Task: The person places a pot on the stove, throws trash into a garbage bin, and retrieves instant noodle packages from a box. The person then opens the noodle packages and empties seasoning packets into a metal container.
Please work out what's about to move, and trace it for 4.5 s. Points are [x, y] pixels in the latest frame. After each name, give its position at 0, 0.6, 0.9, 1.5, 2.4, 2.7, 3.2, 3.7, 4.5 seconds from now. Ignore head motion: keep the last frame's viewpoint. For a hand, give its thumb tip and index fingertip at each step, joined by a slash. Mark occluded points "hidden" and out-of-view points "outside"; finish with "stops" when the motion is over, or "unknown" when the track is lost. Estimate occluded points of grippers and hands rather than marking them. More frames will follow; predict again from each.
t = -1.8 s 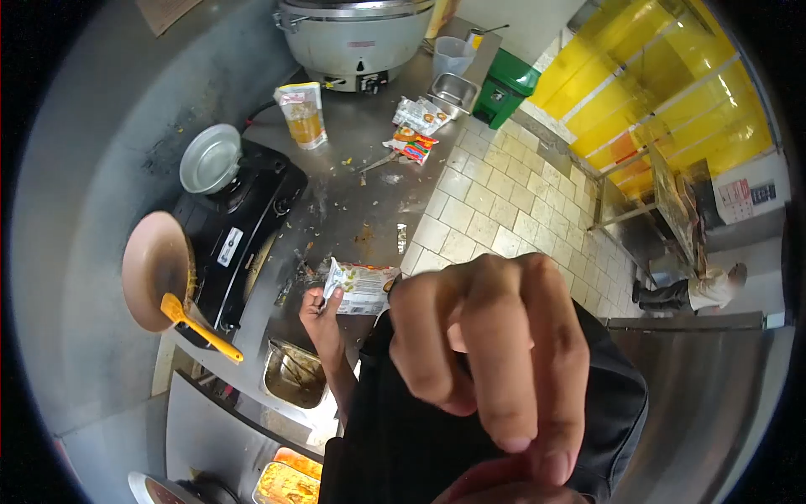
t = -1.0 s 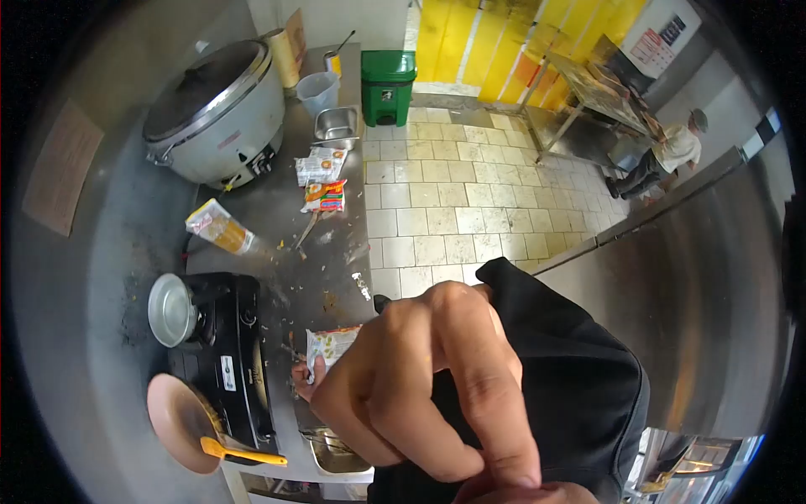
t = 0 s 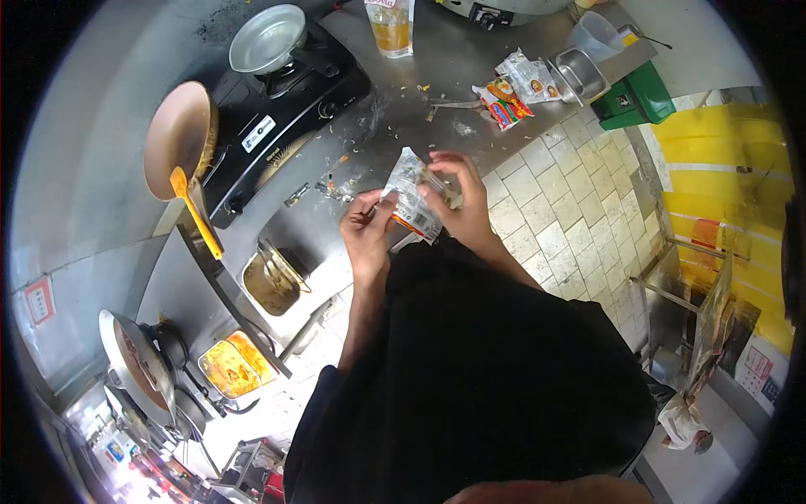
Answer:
instant noodle packet: [416, 195] [420, 183] [409, 200] [392, 259] [356, 231] [354, 235] [354, 233] [348, 236] [352, 243]
left hand: [390, 197]/[392, 194] [401, 191]/[404, 188] [406, 211]/[404, 188] [378, 250]/[381, 227] [335, 204]/[373, 204] [330, 207]/[358, 206] [324, 207]/[336, 205] [328, 195]/[337, 194] [334, 194]/[329, 189]
right hand: [423, 186]/[432, 164] [433, 181]/[440, 180] [422, 195]/[427, 194] [400, 242]/[406, 241] [374, 258]/[352, 245] [370, 263]/[363, 246] [359, 225]/[356, 206] [351, 234]/[352, 219] [360, 239]/[364, 230]

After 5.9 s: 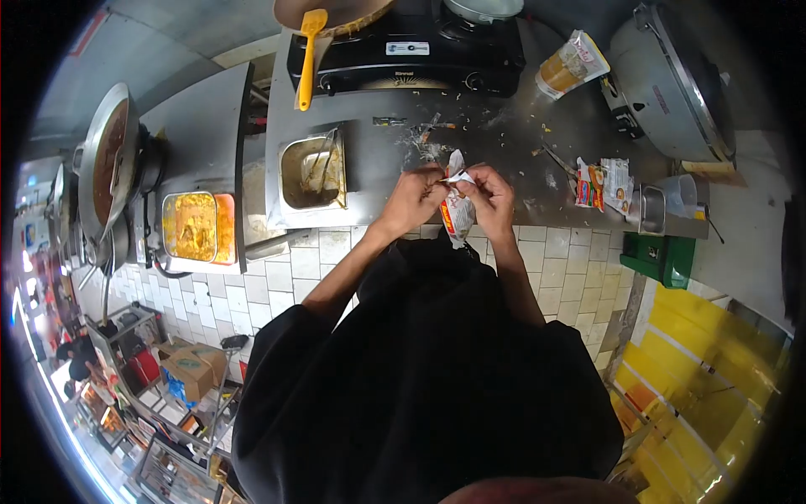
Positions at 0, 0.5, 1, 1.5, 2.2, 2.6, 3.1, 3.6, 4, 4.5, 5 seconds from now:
instant noodle packet: [456, 204] [457, 184] [456, 188] [458, 181] [454, 180] [431, 178] stops
instant noodle packet: [588, 185] [588, 185] [588, 185] [588, 185] [588, 185] [588, 185] [588, 185] [588, 185] [588, 185] [590, 177] [564, 203]
metal tongs: [330, 168] [330, 168] [330, 168] [330, 168] [330, 168] [330, 168] [344, 150] [422, 127] stops
left hand: [440, 186]/[439, 187] [428, 174]/[431, 178] [434, 180]/[440, 177] [439, 178]/[445, 170] [406, 169]/[407, 168] [281, 217]/[286, 217] [271, 202]/[280, 197] [268, 201]/[281, 199] [263, 238]/[271, 237] [431, 197]/[433, 205] [580, 177]/[578, 179]
right hand: [458, 183]/[465, 179] [495, 168]/[489, 172] [458, 179]/[469, 145] [464, 156]/[471, 156] [455, 177]/[455, 165] [350, 138]/[360, 118] [362, 124]/[362, 118] [469, 115]/[465, 114] [507, 140]/[511, 139] [579, 186]/[608, 181] [573, 222]/[557, 197]

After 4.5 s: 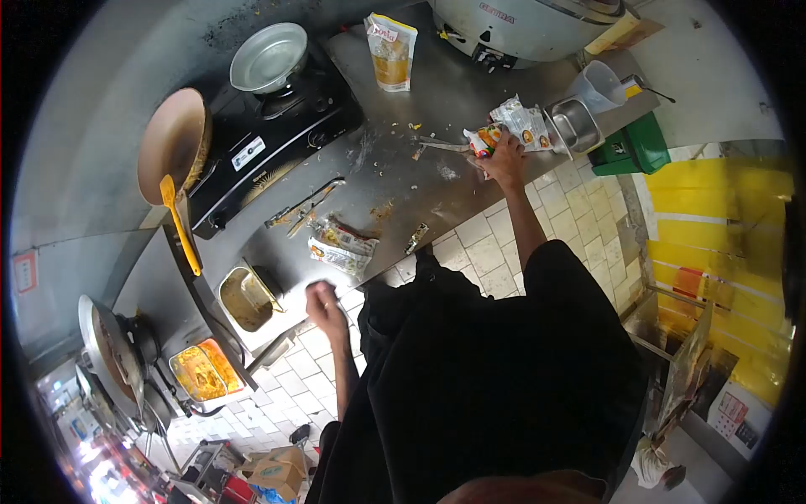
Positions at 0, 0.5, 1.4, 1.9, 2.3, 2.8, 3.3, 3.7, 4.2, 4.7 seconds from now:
instant noodle packet: [486, 141] [452, 202] [384, 207] [390, 215] [385, 222] [394, 267] [405, 279] [414, 276] [421, 291] [435, 280]
left hand: [319, 286]/[328, 289] [421, 191]/[429, 188] [370, 224]/[368, 226] [378, 225]/[377, 224] [373, 241]/[369, 222] [384, 277]/[376, 273] [400, 293]/[394, 291] [408, 282]/[398, 277] [408, 285]/[401, 279] [408, 292]/[404, 292]
right hand: [477, 159]/[504, 133] [478, 211]/[450, 195] [395, 215]/[394, 192] [390, 197]/[388, 189] [391, 202]/[390, 199] [374, 251]/[385, 247] [386, 273]/[397, 269] [399, 259]/[407, 259] [403, 270]/[404, 266] [434, 251]/[426, 258]

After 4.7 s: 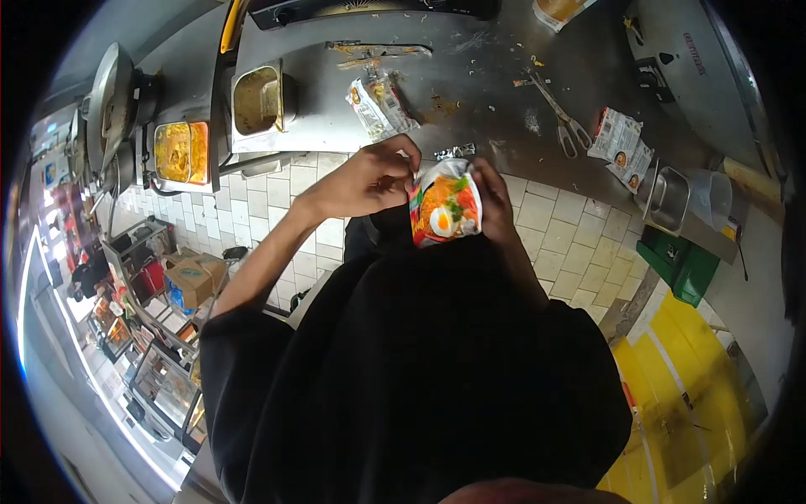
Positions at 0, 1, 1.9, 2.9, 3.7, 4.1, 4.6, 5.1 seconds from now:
instant noodle packet: [445, 203] [418, 175] [420, 180] [415, 206] [412, 202] [416, 162] [417, 208] [418, 219]
torn wrapper strip: hidden hidden hidden [359, 238] [337, 95] hidden hidden hidden
left hand: [409, 192]/[404, 189] [415, 171]/[410, 157] [386, 172]/[384, 177] [304, 188]/[359, 235] [368, 99]/[363, 81] [370, 194]/[436, 135] [396, 265]/[443, 166] [400, 264]/[432, 190]
right hand: [467, 174]/[453, 174] [418, 161]/[424, 165] [466, 143]/[452, 155] [460, 154]/[436, 151] [454, 158]/[441, 160] [469, 157]/[459, 137] [434, 189]/[403, 187] [437, 204]/[412, 203]

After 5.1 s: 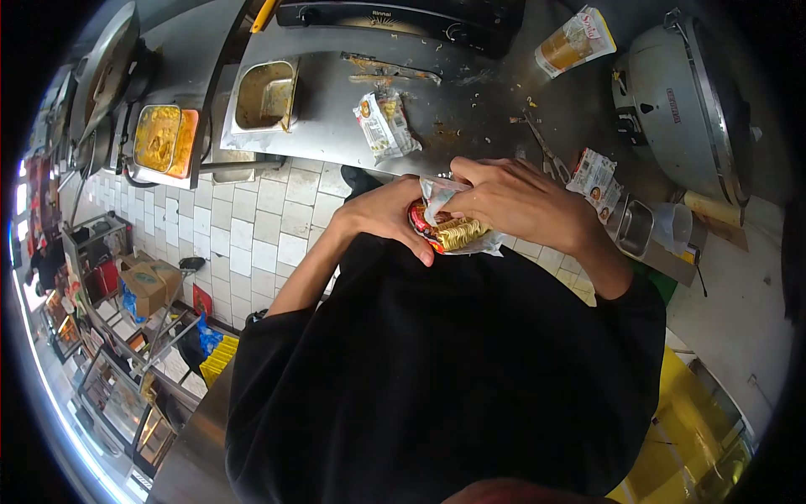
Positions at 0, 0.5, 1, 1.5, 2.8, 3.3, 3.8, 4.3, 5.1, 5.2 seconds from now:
instant noodle packet: [387, 125] [387, 125] [387, 125] [387, 125] [406, 149] [440, 207] [450, 239] [452, 239] [457, 253] [461, 261]
instant noodle packet: [453, 224] [447, 229] [423, 240] [344, 181] [337, 112] stops
black and yellow seasoning sachet: hidden hidden hidden [395, 116] [471, 113] stops
left hand: [431, 267]/[460, 201] [431, 268]/[442, 232] [409, 275]/[386, 258] [344, 215]/[351, 170] [401, 196]/[405, 121] [408, 260]/[458, 165] [410, 275]/[458, 209] [407, 280]/[454, 227] [419, 290]/[460, 245] [418, 293]/[459, 251]
right hand: [476, 211]/[450, 209] [444, 219]/[436, 213] [411, 235]/[410, 226] [421, 111]/[424, 114] [381, 179]/[442, 104] [478, 187]/[470, 177] [460, 222]/[449, 212] [465, 228]/[470, 216] [463, 239]/[475, 232] [463, 243]/[472, 235]

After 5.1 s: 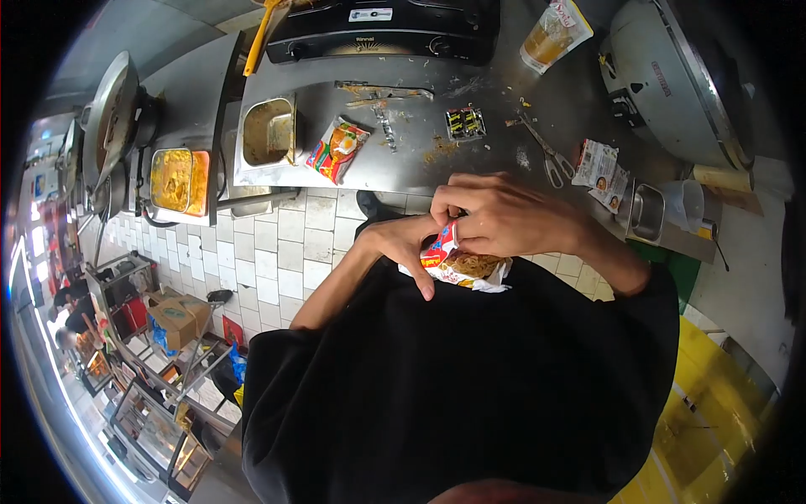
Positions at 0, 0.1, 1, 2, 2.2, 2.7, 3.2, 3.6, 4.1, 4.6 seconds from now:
instant noodle packet: [463, 262] [469, 270] [415, 211] [384, 147] [372, 153] stops
instant noodle packet: [594, 165] [594, 165] [594, 165] [601, 157] [606, 147] [499, 160] [465, 172] [459, 186] [464, 177] [457, 219]
left hand: [428, 301]/[465, 254] [428, 305]/[466, 260] [413, 224]/[420, 187] [413, 154]/[406, 138] [452, 156]/[449, 145] [475, 152]/[469, 153] [474, 167]/[469, 165] [468, 171]/[462, 167] [462, 175]/[462, 155] [451, 212]/[449, 204]
right hand: [460, 248]/[471, 240] [461, 252]/[470, 244] [475, 106]/[472, 106] [588, 166]/[623, 166] [583, 156]/[624, 149] [493, 188]/[522, 131] [483, 174]/[486, 152] [477, 163]/[477, 154] [472, 168]/[476, 164] [456, 200]/[464, 202]

